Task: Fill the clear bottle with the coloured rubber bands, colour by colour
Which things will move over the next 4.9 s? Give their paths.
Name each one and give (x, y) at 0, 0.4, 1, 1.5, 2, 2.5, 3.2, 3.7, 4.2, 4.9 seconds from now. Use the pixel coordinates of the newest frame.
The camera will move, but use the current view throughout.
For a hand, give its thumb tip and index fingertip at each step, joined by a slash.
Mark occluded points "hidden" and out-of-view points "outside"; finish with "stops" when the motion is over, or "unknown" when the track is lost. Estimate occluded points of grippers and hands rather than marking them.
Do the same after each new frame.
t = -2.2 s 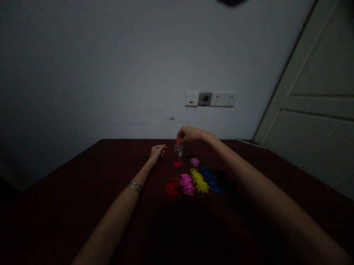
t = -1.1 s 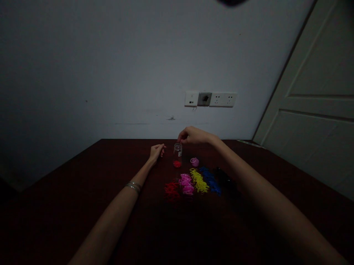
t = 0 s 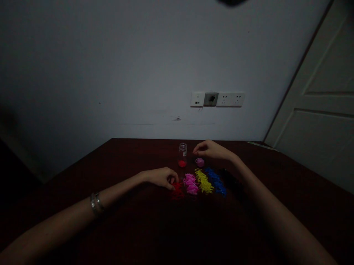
bunch of red rubber bands: hidden (176, 187) (176, 182) (175, 149) (182, 141) (183, 145) hidden hidden hidden hidden
pinch of red rubber bands: hidden hidden hidden hidden hidden hidden hidden hidden (173, 181) (181, 160)
left hand: (173, 191)/(178, 185) (172, 187)/(176, 188) (172, 184)/(175, 184) (171, 149)/(175, 150) (179, 141)/(182, 142) (180, 143)/(182, 145) (176, 145)/(175, 148) (174, 150)/(173, 155) stops
right hand: (197, 154)/(194, 155) (198, 152)/(195, 153) (198, 153)/(195, 154) (199, 153)/(196, 154) (198, 154)/(195, 155) (199, 154)/(195, 155) (192, 164)/(186, 165) (182, 174)/(178, 177) (179, 182)/(173, 180) (184, 159)/(176, 154)

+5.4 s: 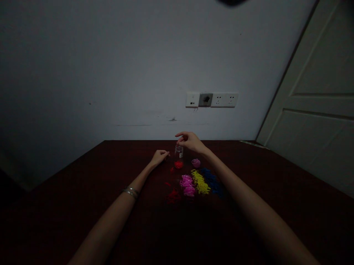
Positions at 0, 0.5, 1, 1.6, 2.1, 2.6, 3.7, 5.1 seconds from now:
pinch of red rubber bands: hidden (172, 170) (172, 170) (172, 170) (168, 165) (178, 143) hidden hidden
left hand: (170, 152)/(170, 157) (170, 152)/(170, 157) (171, 161)/(169, 163) (171, 171)/(171, 171) (166, 165)/(166, 166) (176, 142)/(176, 143) (166, 149)/(166, 154) (165, 152)/(167, 156)
right hand: (179, 144)/(175, 138) (184, 145)/(180, 140) (230, 156)/(227, 153) (243, 165)/(240, 163) (242, 165)/(239, 164) (242, 165)/(239, 164) (200, 176)/(195, 173) (177, 187)/(173, 187)

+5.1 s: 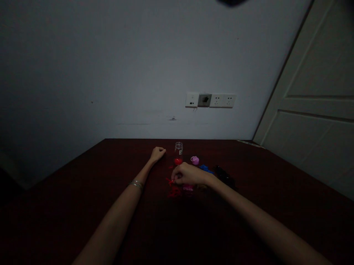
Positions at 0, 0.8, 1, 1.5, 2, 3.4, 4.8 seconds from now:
bunch of red rubber bands: (173, 183) (180, 140) (179, 141) hidden hidden hidden hidden
left hand: (165, 150)/(166, 154) (165, 150)/(166, 154) (165, 150)/(166, 154) (165, 150)/(166, 154) (165, 150)/(166, 154) (165, 174)/(167, 175) (167, 188)/(170, 188)
right hand: (176, 183)/(173, 183) (184, 141)/(181, 141) (182, 142)/(180, 142) (182, 144)/(178, 143) (183, 142)/(178, 141) (238, 163)/(235, 161) (237, 163)/(234, 161)

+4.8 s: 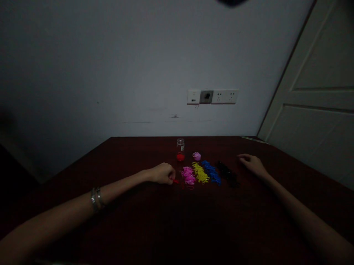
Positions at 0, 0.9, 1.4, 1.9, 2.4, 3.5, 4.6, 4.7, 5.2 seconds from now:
bunch of red rubber bands: (175, 181) (184, 136) (182, 135) (181, 138) hidden hidden hidden hidden hidden
left hand: (169, 182)/(172, 182) (181, 138)/(183, 138) (182, 137)/(182, 137) (180, 138)/(181, 138) (176, 134)/(177, 134) (170, 148)/(172, 149) stops
right hand: (240, 159)/(237, 157) (240, 159)/(237, 158) (240, 159)/(237, 158) (240, 159)/(237, 158) (233, 155)/(230, 154) (190, 155)/(190, 156) (192, 144)/(191, 143) (193, 152)/(191, 151) (190, 165)/(186, 162)

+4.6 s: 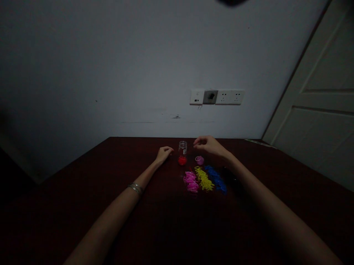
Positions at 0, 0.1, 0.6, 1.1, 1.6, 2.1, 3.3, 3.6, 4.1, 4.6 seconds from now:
red rubber band: hidden hidden hidden (188, 165) (190, 140) (184, 140) hidden hidden hidden hidden
left hand: (171, 151)/(174, 151) (171, 151)/(174, 151) (169, 150)/(171, 151) (178, 181)/(173, 183) (181, 209)/(181, 203) (182, 209)/(183, 205) (181, 207)/(183, 205) (181, 199)/(183, 199) (181, 195)/(187, 192) (183, 194)/(184, 194)
right hand: (195, 147)/(194, 146) (196, 156)/(193, 155) (192, 169)/(188, 166) (192, 168)/(189, 165) (192, 141)/(190, 138) (185, 138)/(183, 135) (232, 156)/(230, 153) (234, 158)/(233, 155) stops

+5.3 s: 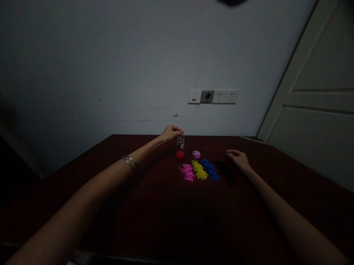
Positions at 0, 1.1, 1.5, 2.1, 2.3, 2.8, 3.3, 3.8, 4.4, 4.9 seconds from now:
pinch of pink rubber bands: hidden hidden hidden hidden hidden (185, 165) (185, 161) (188, 140) (185, 137) hidden
left hand: (183, 133)/(182, 134) (170, 139)/(171, 143) (173, 142)/(173, 147) (173, 146)/(177, 142) (175, 153)/(182, 145) (183, 150)/(186, 146) (187, 149)/(187, 146) (188, 153)/(190, 148) (188, 155)/(190, 148) (177, 162)/(178, 160)
right hand: (227, 154)/(226, 153) (223, 149)/(221, 148) (193, 161)/(189, 160) (190, 168)/(185, 165) (191, 169)/(186, 166) (192, 166)/(187, 167) (190, 160)/(187, 162) (189, 138)/(188, 139) (186, 136)/(186, 136) (191, 140)/(190, 140)

